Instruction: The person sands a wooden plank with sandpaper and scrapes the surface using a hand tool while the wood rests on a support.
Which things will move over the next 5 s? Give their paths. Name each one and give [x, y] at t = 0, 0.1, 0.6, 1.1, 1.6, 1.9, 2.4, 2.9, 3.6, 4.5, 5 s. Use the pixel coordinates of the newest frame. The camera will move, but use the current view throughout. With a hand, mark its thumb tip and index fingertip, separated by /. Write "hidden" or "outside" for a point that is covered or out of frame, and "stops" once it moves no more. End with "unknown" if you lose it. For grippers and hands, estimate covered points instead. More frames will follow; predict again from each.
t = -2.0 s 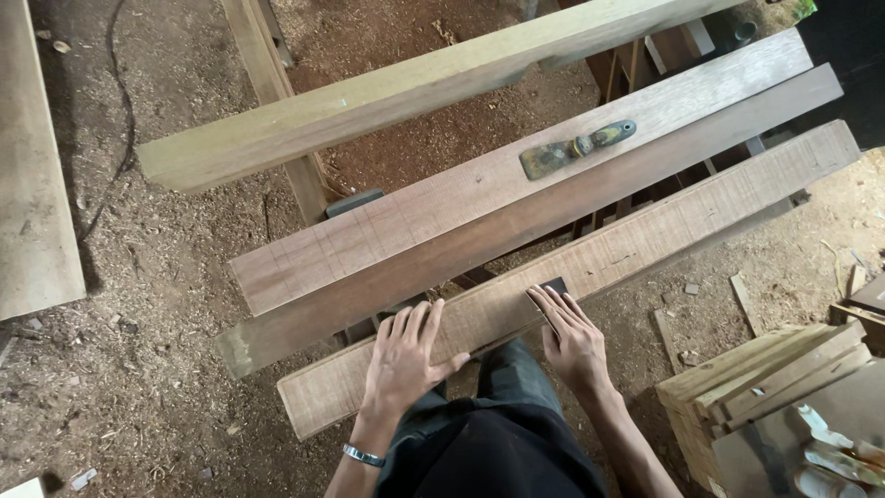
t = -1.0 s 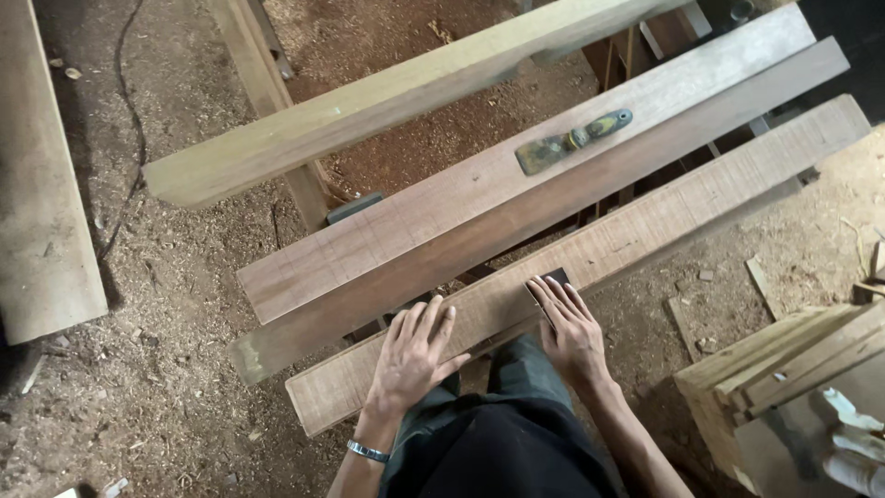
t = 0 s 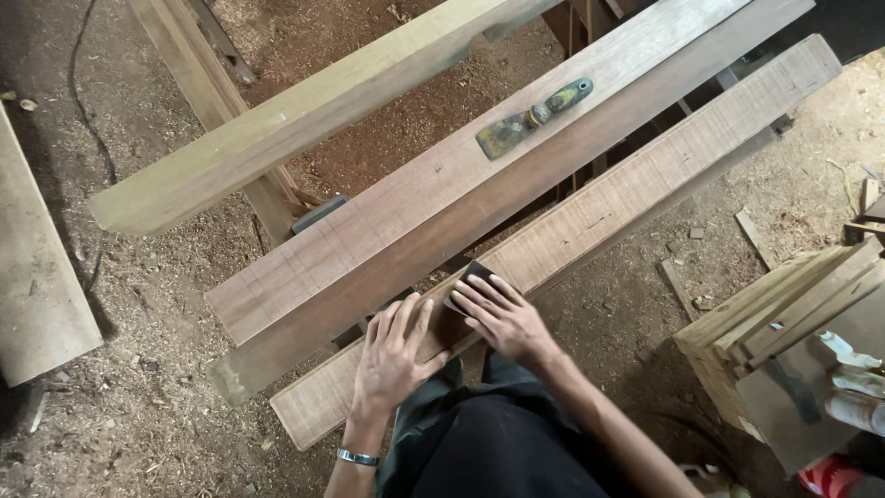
dark folded sandpaper: [469, 286] [492, 273] [532, 253] [522, 254] [502, 266] [522, 252] [579, 212] [583, 216] stops
left hand: [448, 356]/[426, 300] [453, 353]/[427, 300] [452, 351]/[426, 298] [452, 352]/[428, 299] [453, 351]/[416, 291] [455, 352]/[413, 292] [453, 350]/[419, 292] [449, 354]/[424, 307] [373, 402]/[330, 356] [461, 344]/[466, 333] [455, 349]/[455, 336]
right hand: [471, 315]/[458, 288] [503, 301]/[488, 279] [527, 282]/[514, 265] [530, 274]/[521, 264] [509, 302]/[496, 272] [522, 274]/[519, 248] [573, 232]/[574, 213] [576, 238]/[576, 216] [576, 238]/[578, 222] stops

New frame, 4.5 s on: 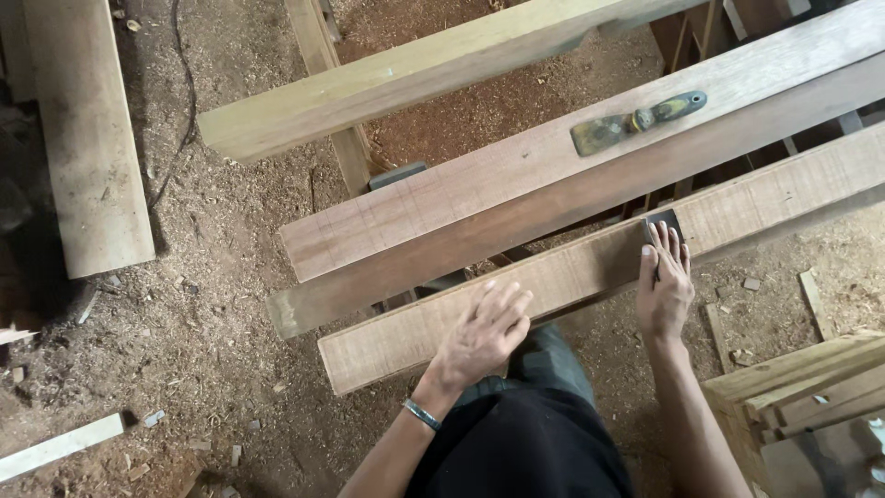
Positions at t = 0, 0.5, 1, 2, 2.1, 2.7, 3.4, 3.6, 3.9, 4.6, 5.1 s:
dark folded sandpaper: [662, 230] [658, 232] [601, 251] [561, 310] [572, 310] [589, 243] [624, 243] [621, 226] [638, 244] [607, 242] [595, 236]
left hand: [515, 332]/[522, 321] [509, 336]/[511, 323] [341, 314]/[320, 304] [562, 303]/[550, 310] [578, 311]/[574, 321] [591, 264]/[601, 225] [645, 259]/[627, 236] [647, 235]/[632, 218] [658, 266]/[652, 248] [618, 265]/[623, 238] [607, 257]/[602, 226]
right hand: [651, 252]/[654, 228] [647, 252]/[648, 234] [610, 262]/[606, 267] [579, 290]/[571, 301] [588, 301]/[587, 301] [803, 162]/[795, 140] [807, 128]/[820, 116] [800, 137]/[811, 125] [802, 134]/[806, 126] [769, 151]/[767, 149] [785, 148]/[783, 146]

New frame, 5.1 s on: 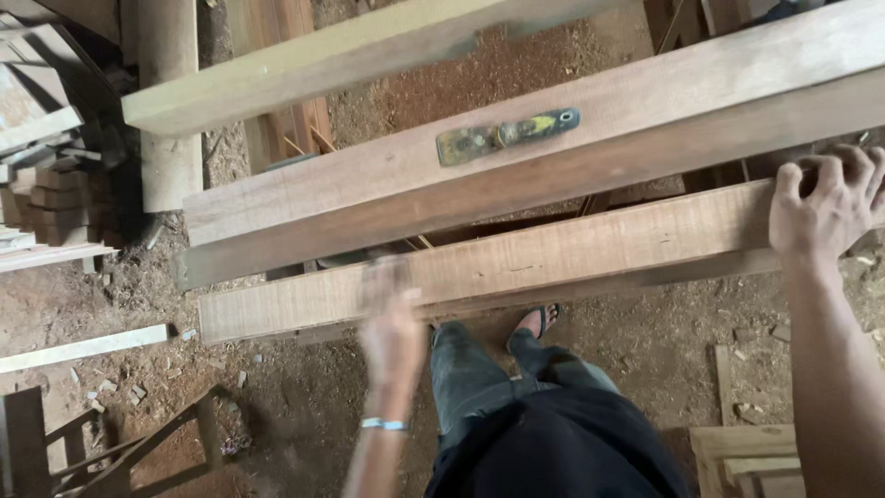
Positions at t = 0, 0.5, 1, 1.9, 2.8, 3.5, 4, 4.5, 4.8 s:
dark folded sandpaper: [387, 271] [381, 275] [423, 279] [445, 277] [492, 264] [427, 255] [440, 272] [459, 278] [532, 260]
left hand: [400, 293]/[402, 261] [408, 289]/[387, 259] [444, 308]/[420, 273] [469, 303]/[463, 272] [510, 287]/[502, 257] [458, 268]/[439, 239] [477, 275]/[452, 247] [492, 281]/[461, 259] [558, 282]/[554, 255]
right hand: [796, 183]/[805, 179] [792, 190]/[796, 187] [784, 191]/[789, 187] [788, 189]/[789, 186] [780, 183]/[788, 180] [775, 161]/[783, 159] [775, 161]/[793, 162] [743, 189]/[750, 193] [715, 203]/[726, 182]

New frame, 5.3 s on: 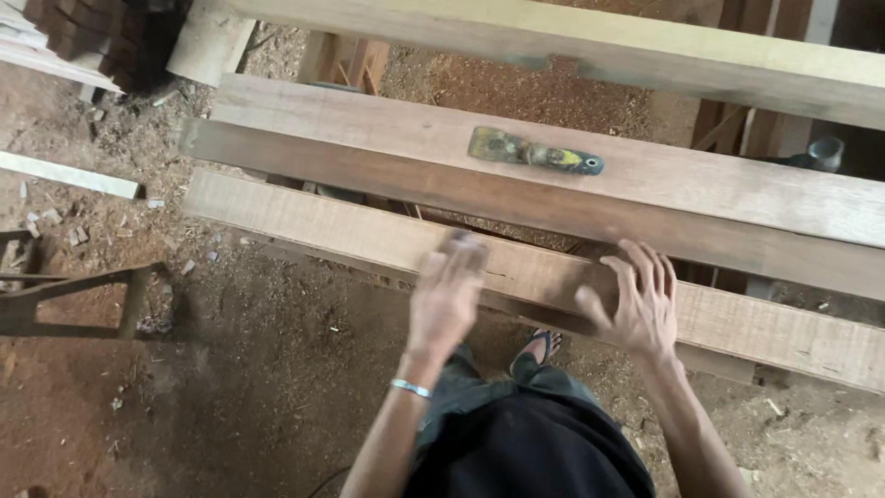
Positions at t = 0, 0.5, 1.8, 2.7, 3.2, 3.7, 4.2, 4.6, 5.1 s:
dark folded sandpaper: [463, 250] [446, 241] [523, 277] [514, 284] [490, 267] [503, 259] [427, 248] [467, 269] [433, 258]
left hand: [465, 279]/[482, 245] [459, 267]/[461, 239] [532, 304]/[538, 277] [517, 310]/[520, 284] [505, 291]/[496, 260] [516, 301]/[524, 262] [453, 265]/[452, 235] [478, 299]/[480, 272] [433, 281]/[448, 262]
right hand: [582, 299]/[611, 258] [559, 320]/[596, 253] stops

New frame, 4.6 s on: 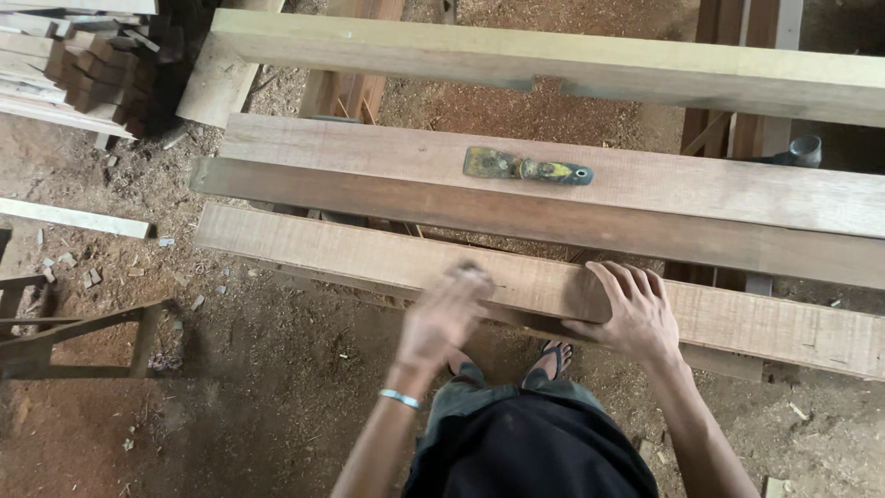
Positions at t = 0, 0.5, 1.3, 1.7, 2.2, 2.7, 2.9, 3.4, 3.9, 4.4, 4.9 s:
dark folded sandpaper: [470, 278] [437, 269] [501, 273] [440, 257] [458, 262] [502, 278] [482, 285] [516, 293] [503, 293] [506, 289] [536, 302]
left hand: [482, 306]/[483, 280] [438, 291]/[451, 272] [502, 292]/[495, 266] [455, 273]/[450, 261] [474, 282]/[465, 257] [503, 308]/[502, 282] [480, 309]/[485, 283] [526, 318]/[527, 295] [505, 315]/[506, 290] [511, 309]/[512, 287] [544, 326]/[545, 302]

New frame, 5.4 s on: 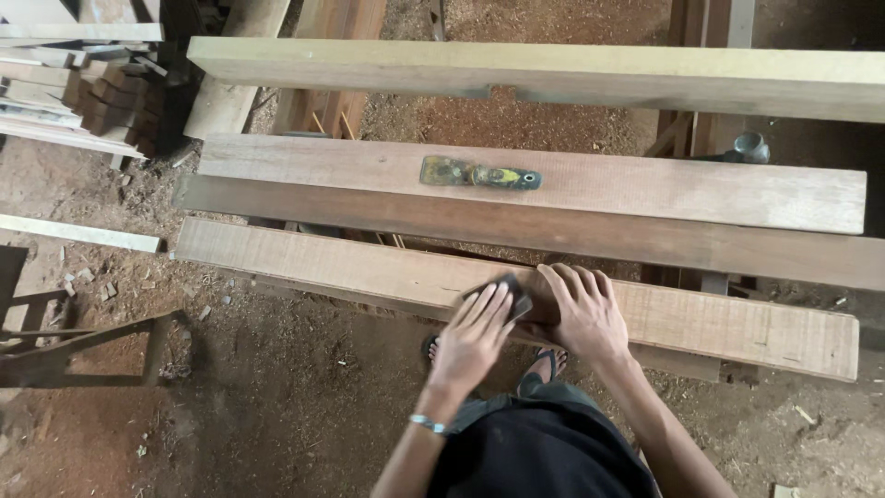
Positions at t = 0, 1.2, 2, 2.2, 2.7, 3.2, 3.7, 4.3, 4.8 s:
dark folded sandpaper: [503, 297] [407, 271] [521, 299] [489, 300] [484, 287] [506, 313] [510, 308] [507, 295] [506, 265]
left hand: [504, 313]/[512, 293] [424, 282]/[411, 262] [529, 317]/[522, 296] [496, 328]/[493, 305] [479, 299]/[481, 302] [470, 293]/[480, 325] [395, 292]/[393, 224] stops
right hand: [525, 325]/[546, 259] [536, 324]/[558, 261] [548, 314]/[553, 262] [559, 309]/[548, 263] [527, 321]/[543, 266] [523, 327]/[511, 321] [501, 307]/[547, 291] [493, 297]/[521, 316] [485, 283]/[507, 304]

